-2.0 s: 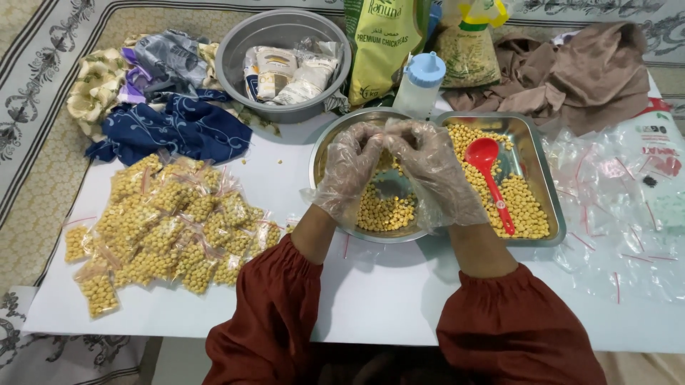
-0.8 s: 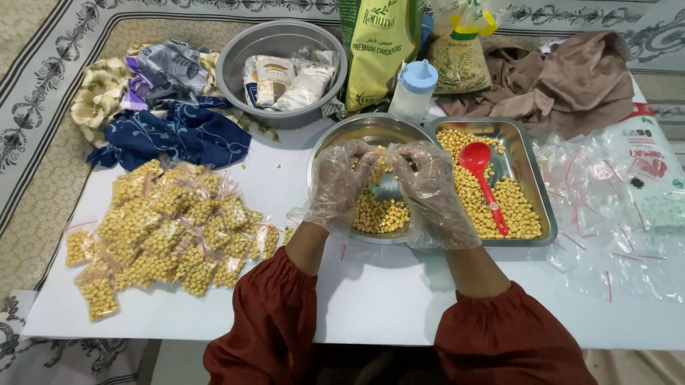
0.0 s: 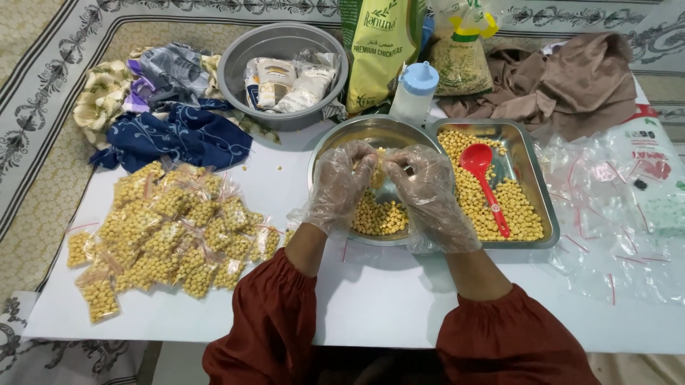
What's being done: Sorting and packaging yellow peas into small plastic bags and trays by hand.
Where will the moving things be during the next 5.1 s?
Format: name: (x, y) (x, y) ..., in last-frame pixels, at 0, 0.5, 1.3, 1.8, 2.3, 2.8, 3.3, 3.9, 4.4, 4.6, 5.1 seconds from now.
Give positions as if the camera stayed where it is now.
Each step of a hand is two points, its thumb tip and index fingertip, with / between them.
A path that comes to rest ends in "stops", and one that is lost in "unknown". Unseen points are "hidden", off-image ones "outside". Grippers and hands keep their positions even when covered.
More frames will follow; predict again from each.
left hand: (376, 156)/(377, 154) (379, 159)/(380, 158) (379, 157)/(381, 158) (393, 171)/(389, 161) (389, 173)/(389, 160) (377, 149)/(382, 150) (373, 147)/(379, 147) (388, 163)/(394, 147) (385, 165)/(388, 153) (377, 160)/(381, 159) (380, 156)/(383, 158)
right hand: (381, 163)/(386, 158) (383, 159)/(383, 162) (377, 162)/(378, 158) (388, 156)/(390, 150) (397, 148)/(397, 141) (363, 180)/(374, 143) (371, 177)/(379, 140) (382, 167)/(388, 137) (385, 157)/(384, 150) (393, 154)/(391, 152) (384, 160)/(387, 156)

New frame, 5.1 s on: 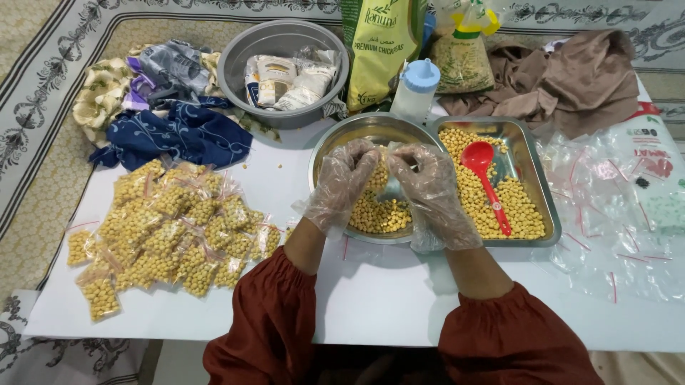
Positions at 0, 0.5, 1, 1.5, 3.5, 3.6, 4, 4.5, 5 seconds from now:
small clear zip bag of yellow peas: (380, 170) (387, 164) (389, 162) (393, 157) (302, 236) stops
small clear zip bag with red strip: hidden hidden hidden hidden hidden hidden hidden (644, 219) (485, 154)
left hand: (381, 154)/(384, 156) (396, 174)/(386, 174) (405, 171)/(398, 166) (369, 156)/(368, 145) (577, 226)/(580, 214) (592, 207)/(593, 194) (619, 213)/(624, 197) (639, 213)/(626, 187) (473, 150)/(473, 151)
right hand: (386, 158)/(388, 154) (399, 149)/(397, 149) (398, 148)/(398, 146) (396, 148)/(397, 146) (666, 231)/(669, 230) (674, 228)/(675, 226) (608, 217)/(605, 214) (677, 196)/(672, 197) (508, 148)/(513, 141)

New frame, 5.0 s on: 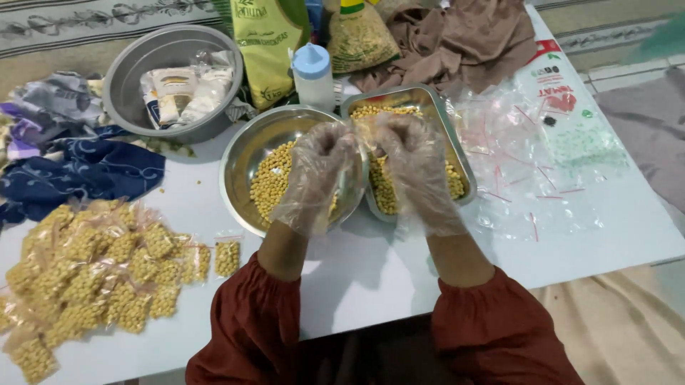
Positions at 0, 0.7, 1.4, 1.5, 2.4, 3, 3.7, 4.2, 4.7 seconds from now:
small clear zip bag with red strip: (364, 136) (279, 167) (277, 170) (277, 171) (284, 170) (285, 168) (292, 172) (287, 167) (285, 175)
left hand: (353, 134)/(356, 135) (270, 158)/(276, 154) (274, 159)/(278, 159) (277, 159)/(281, 159) (281, 160)/(284, 159) (281, 165)/(287, 164) (292, 170)/(292, 171) (277, 170)/(280, 166) (303, 181)/(291, 164)
right hand: (381, 127)/(383, 119) (285, 160)/(280, 150) (278, 165)/(270, 157) (278, 164)/(269, 156) (284, 163)/(276, 149) (285, 158)/(277, 148) (284, 159)/(280, 156) (302, 164)/(299, 168) (294, 183)/(280, 169)

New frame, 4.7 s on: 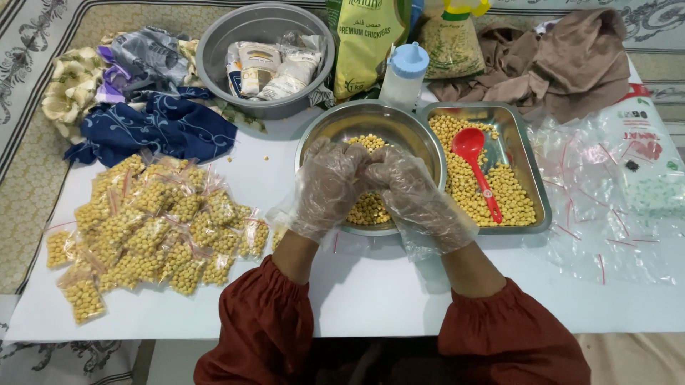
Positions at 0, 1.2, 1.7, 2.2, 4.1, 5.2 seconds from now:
small clear zip bag with red strip: (364, 169) (350, 170) (373, 172) (353, 167) (364, 156) (352, 168)
left hand: (378, 179)/(371, 159) (308, 156)/(311, 145) (375, 166)/(367, 164) (312, 146)/(333, 145) (367, 157)/(368, 145) (349, 163)/(347, 161)
right hand: (375, 178)/(363, 162) (383, 171)/(380, 180) (378, 139)/(367, 136) (391, 168)/(388, 153) (398, 176)/(384, 160) (385, 181)/(377, 179)

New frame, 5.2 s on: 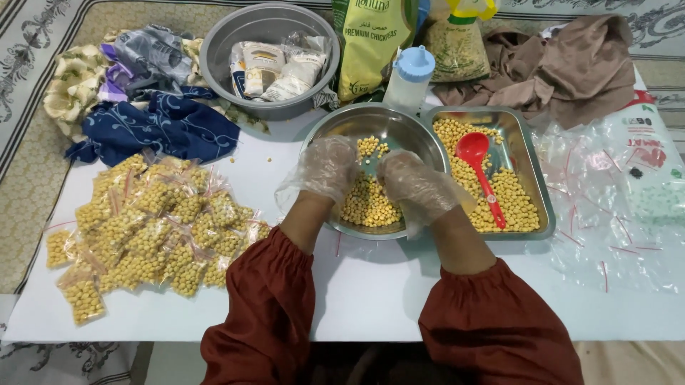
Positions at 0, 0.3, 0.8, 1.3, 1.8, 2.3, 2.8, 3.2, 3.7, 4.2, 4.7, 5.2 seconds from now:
small clear zip bag with red strip: (352, 171) (376, 174) (353, 165) (368, 170) (353, 162) (372, 170) (352, 159) (369, 170) (355, 160) (376, 169) (357, 164) (371, 171)
left hand: (349, 166)/(346, 164) (379, 175)/(374, 170) (355, 154)/(349, 158) (374, 175)/(364, 169) (358, 151)/(349, 156) (378, 173)/(370, 165) (359, 146)/(351, 146) (380, 173)/(371, 166) (363, 153)/(355, 149) (382, 166)/(373, 164) (361, 157)/(353, 157) (374, 166)/(373, 161)
right hand: (384, 185)/(377, 182) (387, 158)/(381, 153) (362, 166)/(355, 159) (374, 154)/(371, 144) (379, 162)/(376, 157) (374, 153)/(369, 143) (357, 168)/(353, 161) (372, 155)/(368, 144) (381, 195)/(379, 185) (377, 156)/(386, 149) (386, 175)/(386, 173) (385, 169)/(387, 144)

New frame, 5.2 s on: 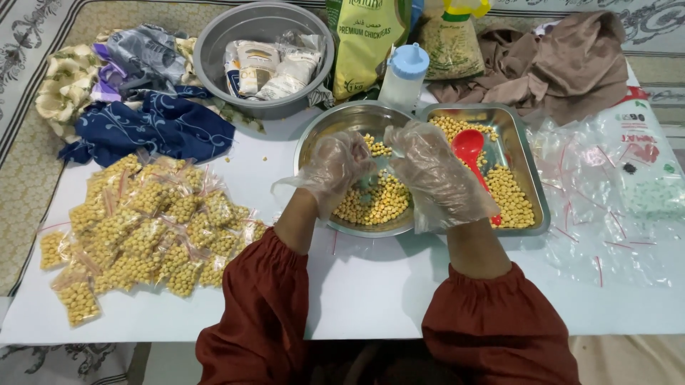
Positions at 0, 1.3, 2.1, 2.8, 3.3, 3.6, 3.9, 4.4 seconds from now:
small clear zip bag with red strip: (368, 168) (350, 172) (354, 170) (363, 170) (374, 171) (366, 170) (351, 173) (372, 172)
left hand: (371, 162)/(369, 158) (342, 159)/(344, 159) (348, 165)/(347, 163) (371, 173)/(363, 167) (382, 182)/(370, 173) (362, 150)/(352, 149) (353, 169)/(346, 162) (379, 166)/(384, 168)
right hand: (381, 165)/(384, 140) (381, 176)/(378, 171) (394, 175)/(386, 157) (381, 155)/(374, 144) (382, 167)/(380, 160) (385, 156)/(379, 139) (384, 158)/(378, 146) (376, 158)/(368, 150)

